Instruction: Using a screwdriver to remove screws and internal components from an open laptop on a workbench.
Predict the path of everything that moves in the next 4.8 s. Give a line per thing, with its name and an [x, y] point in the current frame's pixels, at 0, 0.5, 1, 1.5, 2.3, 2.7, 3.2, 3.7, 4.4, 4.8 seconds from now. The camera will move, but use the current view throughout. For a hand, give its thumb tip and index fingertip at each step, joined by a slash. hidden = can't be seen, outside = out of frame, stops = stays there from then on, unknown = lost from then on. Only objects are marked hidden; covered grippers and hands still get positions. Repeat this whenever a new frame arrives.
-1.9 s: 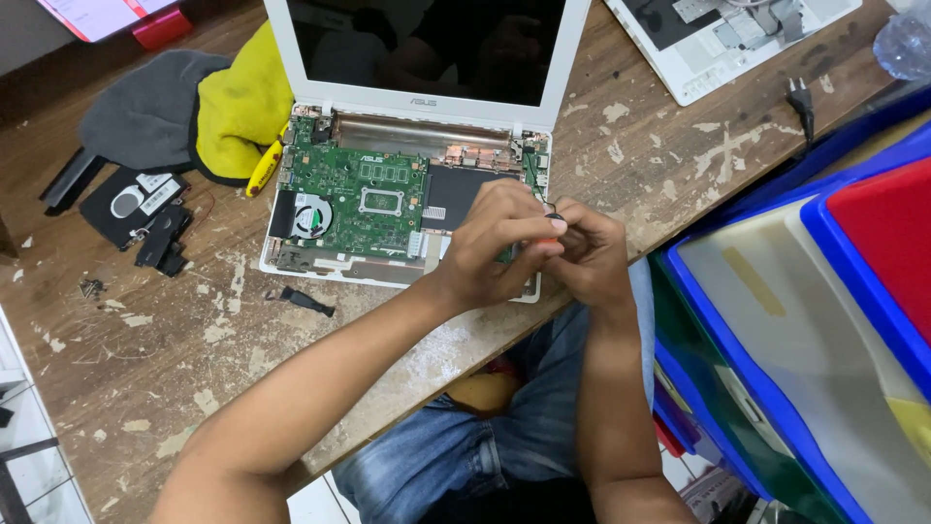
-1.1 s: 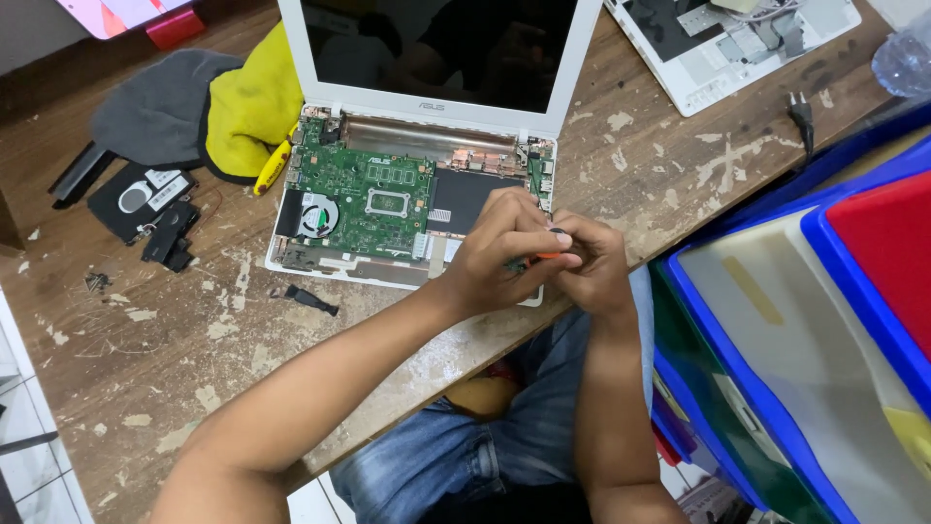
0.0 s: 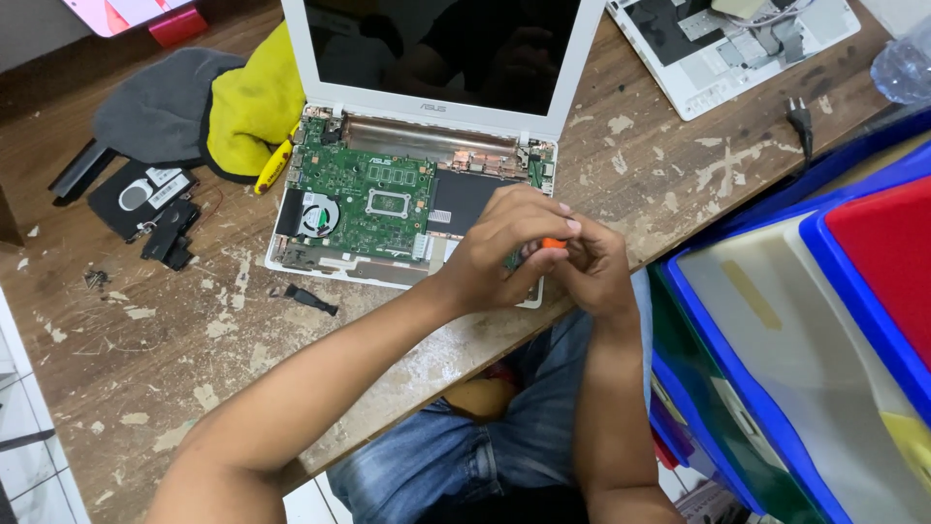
left hand: [563, 252]/[577, 228] [562, 260]/[579, 238] [572, 260]/[573, 233] [570, 256]/[566, 235] [572, 252]/[567, 227] [561, 249]/[553, 224] [551, 240]/[549, 224] [555, 251]/[550, 231] stops
right hand: [535, 255]/[541, 233] [530, 259]/[549, 243] [534, 266]/[545, 243] [556, 264]/[536, 250] [532, 258]/[538, 242] [535, 262]/[532, 242] [534, 258]/[532, 242] [528, 260]/[536, 236] [529, 268]/[545, 235] [526, 271]/[547, 240]

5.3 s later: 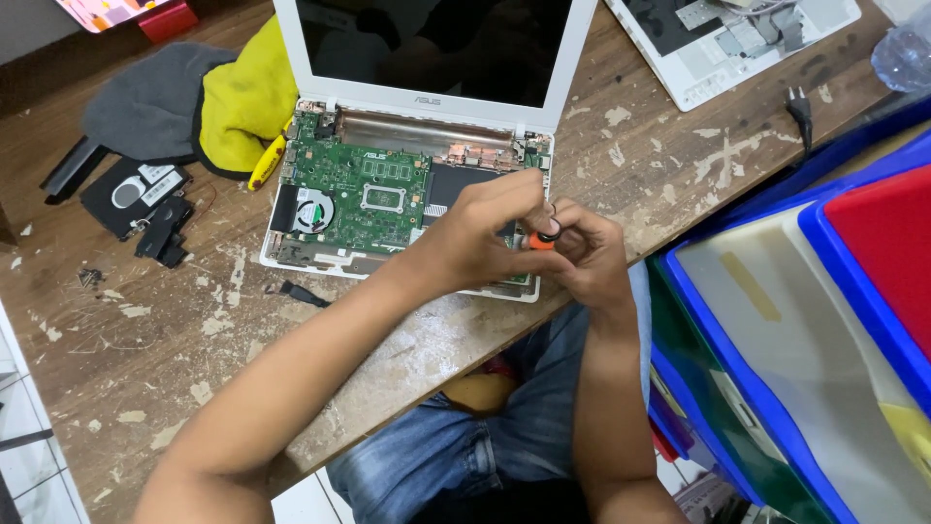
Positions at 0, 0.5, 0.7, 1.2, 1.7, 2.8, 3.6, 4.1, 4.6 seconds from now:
orange and black screwdriver: [540, 242] [541, 239] [543, 232] [538, 231] [543, 237] [560, 236] [550, 236] stops
left hand: [568, 259]/[547, 234] [566, 250]/[547, 230] [561, 247]/[552, 225] [556, 241]/[544, 223] [563, 251]/[550, 232] [564, 240]/[562, 236] [559, 246]/[577, 226] [565, 253]/[575, 231] [565, 252]/[574, 236]
right hand: [523, 264]/[545, 239] [520, 264]/[545, 237] [528, 263]/[547, 236] [530, 261]/[544, 219] [527, 262]/[544, 233] stops

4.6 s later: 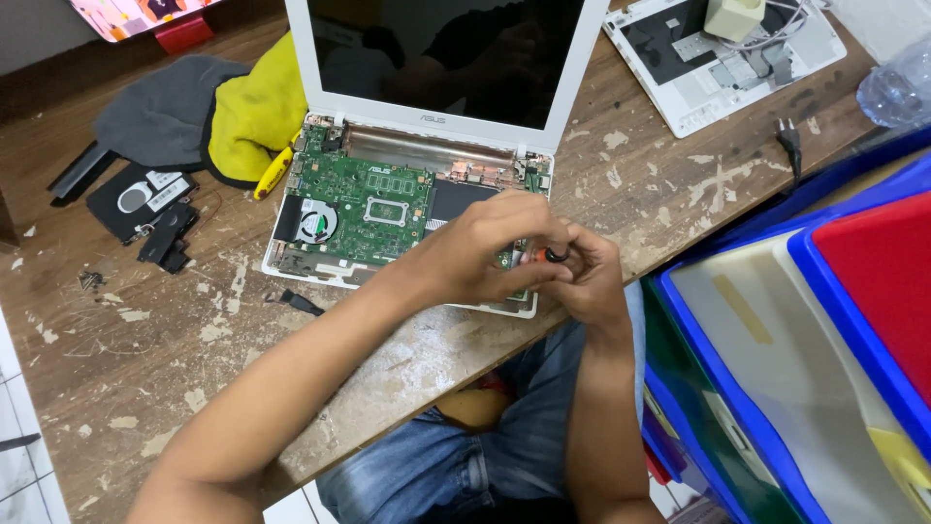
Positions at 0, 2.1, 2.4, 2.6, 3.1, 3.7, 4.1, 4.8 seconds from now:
right hand: [523, 279]/[546, 255] [525, 273]/[537, 261] [528, 276]/[538, 261] [533, 276]/[542, 260] [535, 268]/[542, 257] [544, 274]/[545, 253] [542, 275]/[543, 253] [534, 274]/[544, 255]

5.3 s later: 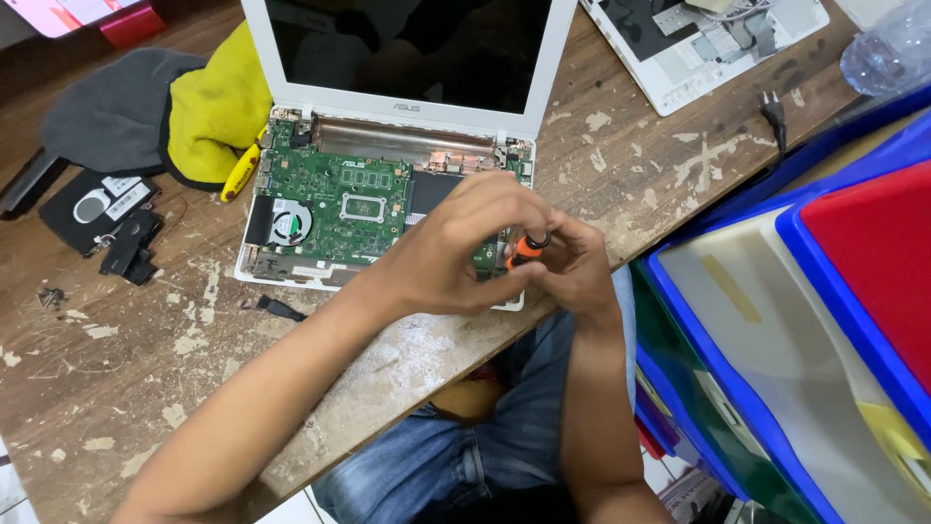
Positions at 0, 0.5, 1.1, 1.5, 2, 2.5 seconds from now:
left hand: [539, 266]/[533, 239] [539, 260]/[554, 238] stops

